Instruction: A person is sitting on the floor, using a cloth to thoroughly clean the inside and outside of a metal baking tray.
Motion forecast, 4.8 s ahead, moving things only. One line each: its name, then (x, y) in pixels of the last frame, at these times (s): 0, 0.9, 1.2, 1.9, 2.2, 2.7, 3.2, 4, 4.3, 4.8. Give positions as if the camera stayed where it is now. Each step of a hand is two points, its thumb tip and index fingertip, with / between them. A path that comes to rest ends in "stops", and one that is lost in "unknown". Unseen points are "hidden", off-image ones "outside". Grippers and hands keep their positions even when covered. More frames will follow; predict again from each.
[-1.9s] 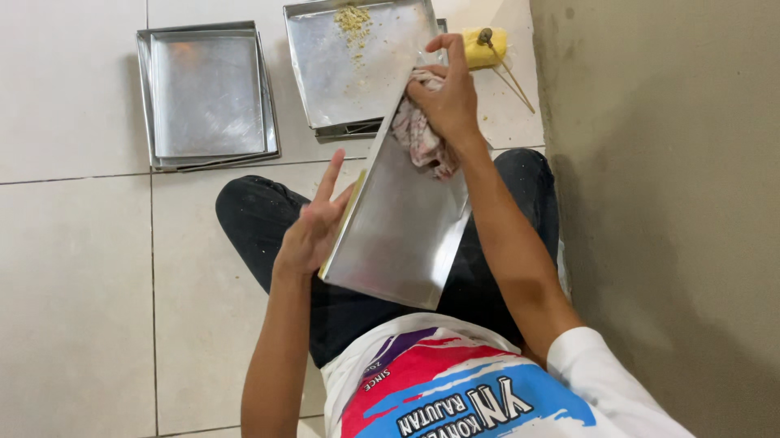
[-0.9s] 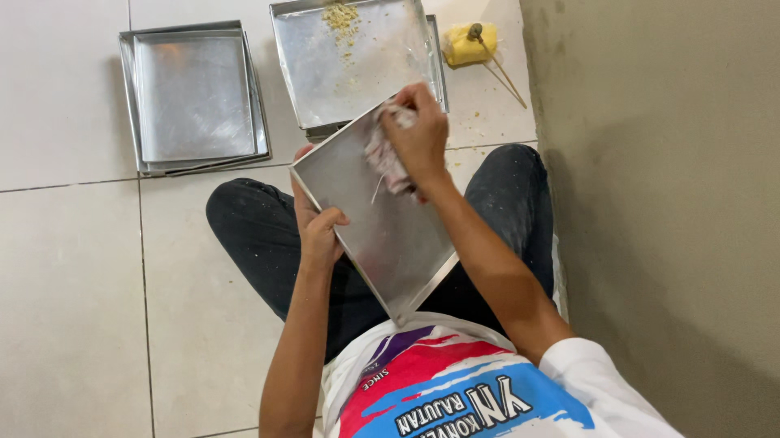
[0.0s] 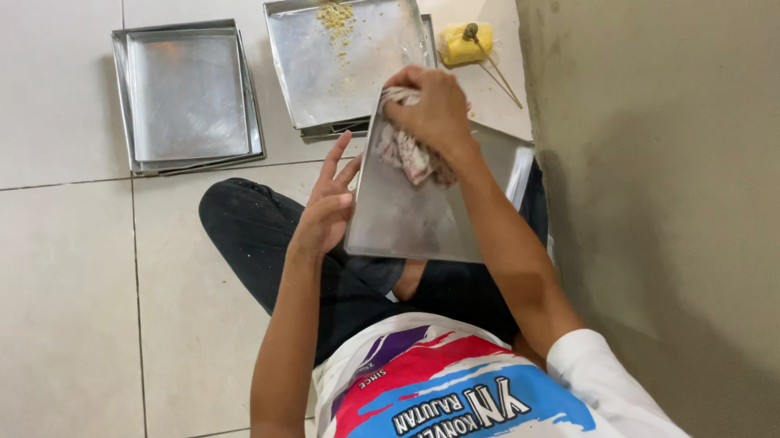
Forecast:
rectangular metal baking tray: (433, 189) (402, 203) (418, 211) (408, 205) (406, 207) (411, 199) (410, 203) (322, 227) stops
white and pink cloth: (408, 144) (414, 177) (358, 193) (362, 222) (433, 191) (388, 196) (358, 197) (365, 182) (261, 249) (305, 219)
left hand: (354, 197)/(350, 134) (346, 232)/(319, 162) (354, 236)/(326, 164) (325, 189)/(316, 166) (335, 189)/(319, 162) (344, 176)/(329, 147) (336, 176)/(319, 152) (253, 236)/(231, 212) (248, 237)/(235, 215) (258, 231)/(235, 209)
right hand: (385, 104)/(385, 90) (409, 144)/(419, 140) (340, 154)/(348, 149) (338, 187)/(333, 183) (438, 177)/(438, 159) (392, 189)/(388, 170) (343, 192)/(341, 167) (361, 170)/(361, 156) (253, 254)/(244, 236) (304, 207)/(297, 197)

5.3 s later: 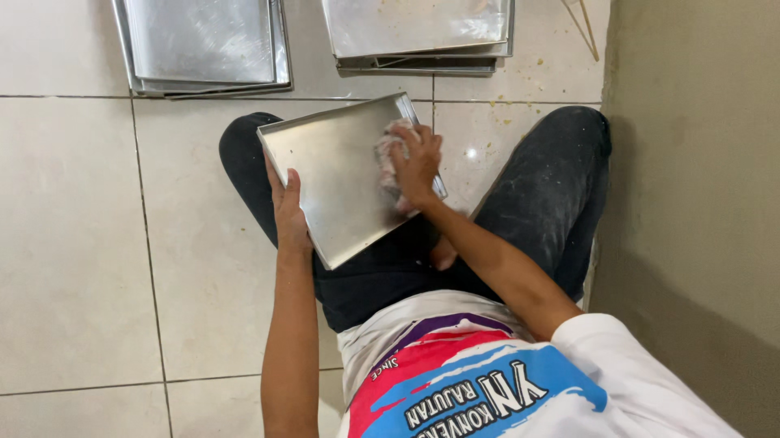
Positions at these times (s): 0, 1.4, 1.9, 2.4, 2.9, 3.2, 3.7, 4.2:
white and pink cloth: (394, 161) (298, 162) (391, 140) (308, 178) (311, 194) (405, 167) (407, 161) (364, 151)
left hand: (291, 173)/(267, 146) (290, 161)/(277, 141) (290, 139)/(250, 103) (261, 128)/(278, 132) (268, 122)/(281, 129) (274, 119)/(281, 127) stops
right hand: (395, 143)/(393, 131) (291, 164)/(292, 127) (394, 127)/(394, 110) (305, 165)/(299, 143) (305, 196)/(299, 175) (408, 160)/(411, 145) (412, 149)/(412, 137) (365, 134)/(360, 123)

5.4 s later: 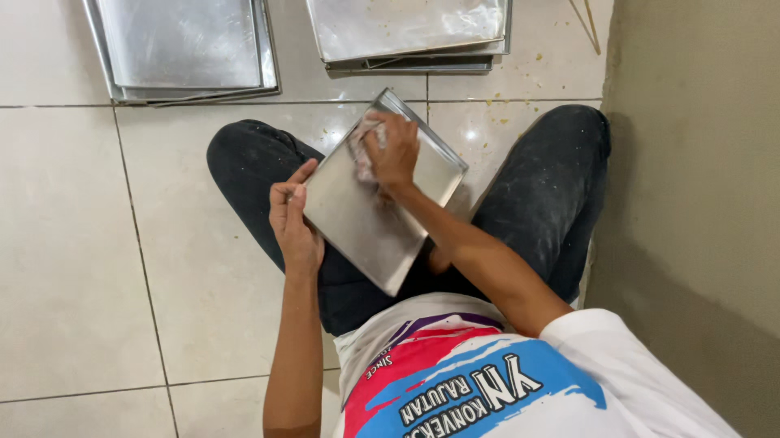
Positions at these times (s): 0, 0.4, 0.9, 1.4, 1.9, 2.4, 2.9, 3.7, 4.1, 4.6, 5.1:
rectangular metal baking tray: (383, 192) (399, 201) (414, 199) (420, 179) (428, 152) (466, 163) (381, 144) (408, 142) (409, 175) (395, 177) (421, 167)
white and pink cloth: (368, 152) (384, 155) (382, 167) (375, 159) (386, 117) (414, 79) (447, 77) (375, 138) (457, 98) (430, 111) (381, 149)
left hand: (297, 185)/(302, 193) (376, 124)/(371, 142) (370, 122)/(363, 91) (340, 115)/(333, 77) (372, 149)/(336, 99) (376, 240)/(370, 95) (312, 179)/(287, 121) (328, 139)/(346, 96) (331, 182)/(335, 145) (306, 187)/(304, 138) (317, 165)/(338, 125)
right hand: (369, 133)/(370, 121) (383, 134)/(381, 121) (377, 138)/(373, 121) (352, 135)/(345, 117) (380, 80)/(404, 69) (399, 44)/outside (452, 42)/(463, 32) (370, 111)/(378, 94) (464, 67)/(473, 59) (433, 81)/(442, 67) (375, 123)/(378, 110)

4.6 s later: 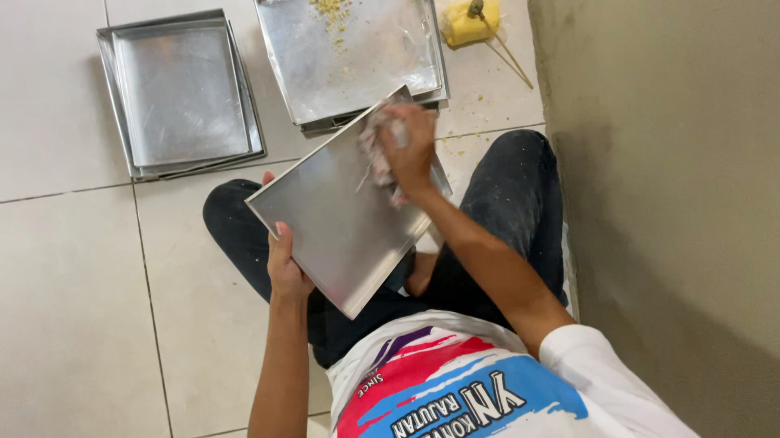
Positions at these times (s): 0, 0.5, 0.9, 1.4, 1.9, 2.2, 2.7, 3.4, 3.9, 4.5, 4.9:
rectangular metal baking tray: (351, 201) (374, 191) (370, 180) (368, 178) (360, 188) (353, 178) (335, 164) (346, 190) (379, 188) (368, 183) (418, 204)
white and pink cloth: (381, 148) (342, 182) (325, 205) (357, 155) (386, 135) (327, 189) (314, 216) (378, 164) (353, 172) (368, 145) (376, 118)
left hand: (274, 215)/(273, 179) (283, 197)/(301, 166) (298, 183)/(304, 156) (288, 192)/(289, 158) (286, 186)/(302, 160) (257, 180)/(286, 151) (233, 175)/(257, 150) (267, 213)/(264, 171) (295, 194)/(302, 161) (297, 208)/(289, 174) (331, 200)/(341, 145)
right hand: (380, 125)/(384, 113) (335, 163)/(333, 151) (309, 197)/(312, 186) (349, 134)/(357, 124) (389, 107)/(395, 100) (329, 181)/(323, 155) (307, 219)/(302, 194) (376, 152)/(385, 130) (348, 159)/(350, 138) (367, 127)/(377, 104) (362, 98)/(368, 74)

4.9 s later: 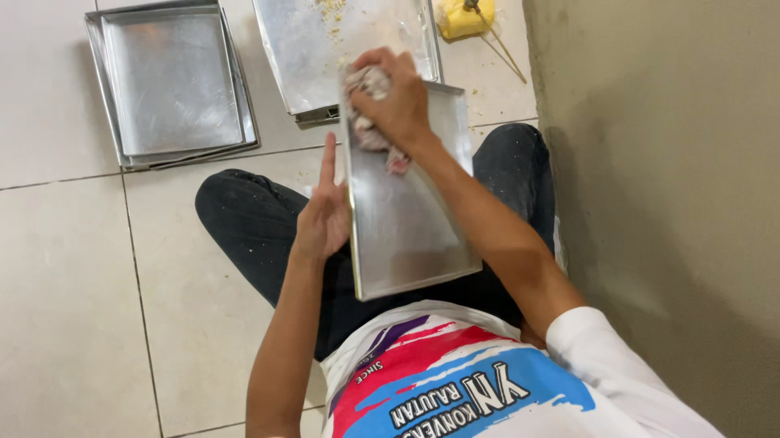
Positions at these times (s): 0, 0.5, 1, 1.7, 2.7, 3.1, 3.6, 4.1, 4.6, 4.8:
rectangular metal baking tray: (411, 195) (396, 204) (390, 191) (397, 188) (354, 188) (357, 168) (342, 175) (363, 180) (336, 179) (339, 181)
white and pink cloth: (369, 109) (348, 152) (338, 167) (328, 163) (362, 143) (300, 199) (282, 223) (296, 212) (328, 143) (295, 192)
left hand: (325, 188)/(334, 135) (325, 145)/(308, 123) (311, 157)/(295, 132) (288, 136)/(325, 119) (251, 197)/(260, 162) (257, 185)/(261, 153) (241, 197)/(242, 168) (262, 193)/(266, 166) (243, 221)/(245, 190) (245, 220)/(244, 190)
right hand: (355, 89)/(361, 65) (335, 135)/(332, 118) (320, 152)/(317, 134) (310, 152)/(309, 136) (360, 120)/(359, 107) (293, 188)/(289, 172) (266, 216)/(256, 197) (276, 206)/(269, 189) (316, 121)/(323, 111) (278, 175)/(283, 164)

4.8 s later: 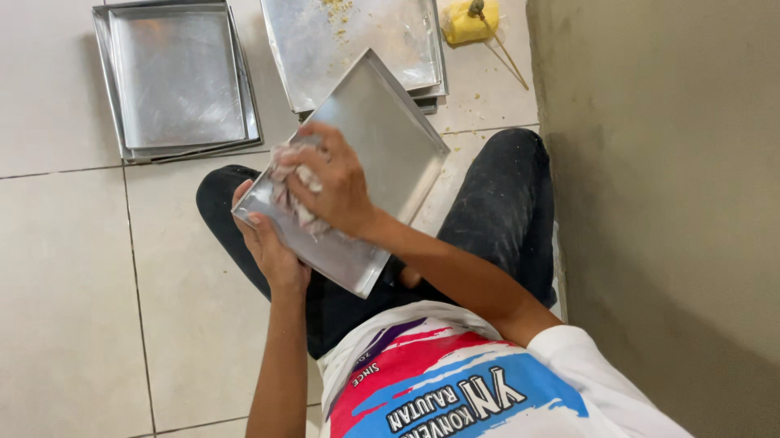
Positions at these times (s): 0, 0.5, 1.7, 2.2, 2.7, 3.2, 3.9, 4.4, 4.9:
rectangular metal baking tray: (345, 179) (393, 210) (397, 177) (341, 177) (319, 166) (349, 178) (355, 172) (354, 168) (344, 162)
white and pink cloth: (300, 189) (351, 122) (355, 121) (391, 110) (344, 152) (315, 173) (372, 113) (328, 150) (302, 186)
left hand: (251, 215)/(250, 185) (288, 289)/(295, 186) (282, 199)/(303, 131) (282, 210)/(247, 164) (217, 197)/(213, 157) (280, 192)/(255, 159) (296, 187)/(272, 150) (296, 182)/(268, 152) (273, 172)/(256, 141)
right hand: (283, 172)/(289, 160) (332, 94)/(339, 82) (331, 87)/(344, 57) (394, 76)/(400, 69) (338, 139)/(337, 116) (308, 151)/(306, 134) (373, 90)/(385, 68) (316, 134)/(333, 103) (286, 176)/(291, 148)

